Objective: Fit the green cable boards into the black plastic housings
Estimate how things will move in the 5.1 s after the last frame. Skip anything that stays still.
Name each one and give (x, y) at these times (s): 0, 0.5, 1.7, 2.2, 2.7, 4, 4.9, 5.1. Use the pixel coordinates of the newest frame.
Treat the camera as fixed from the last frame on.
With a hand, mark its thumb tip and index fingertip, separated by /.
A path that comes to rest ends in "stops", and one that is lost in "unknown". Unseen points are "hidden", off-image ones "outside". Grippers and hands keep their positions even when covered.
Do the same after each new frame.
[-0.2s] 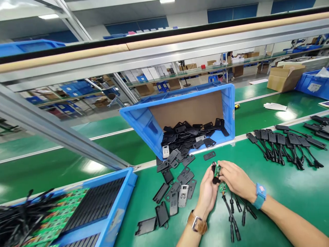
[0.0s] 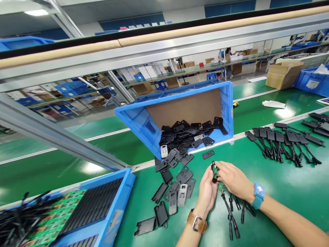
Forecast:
black plastic housing shell: (214, 172) (214, 173) (209, 171) (204, 174) (204, 175) (208, 174) (201, 175) (202, 174)
green circuit board with black cables: (215, 171) (215, 171) (209, 170) (204, 173) (204, 174) (208, 173) (203, 176) (203, 175)
left hand: (213, 169)/(214, 163) (213, 169)/(215, 164) (214, 169)/(212, 166) (207, 171)/(206, 168) (206, 172)/(205, 169) (209, 172)/(208, 168) (203, 169)/(202, 168) (204, 170)/(203, 166)
right hand: (220, 177)/(217, 176) (221, 179)/(217, 178) (216, 183)/(214, 182) (213, 182)/(218, 191) (214, 184)/(219, 192) (214, 183)/(215, 186) (215, 160)/(213, 152) (210, 157)/(209, 152)

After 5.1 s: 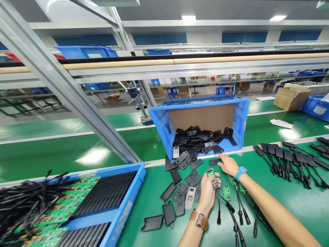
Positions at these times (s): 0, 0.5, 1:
flat black plastic housing cover: (215, 162) (227, 175) (223, 177)
left hand: (215, 175)/(214, 171) (220, 175)/(220, 172) (224, 174)/(219, 168)
right hand: (219, 164)/(218, 159) (231, 173)/(231, 173) (224, 188)/(223, 173)

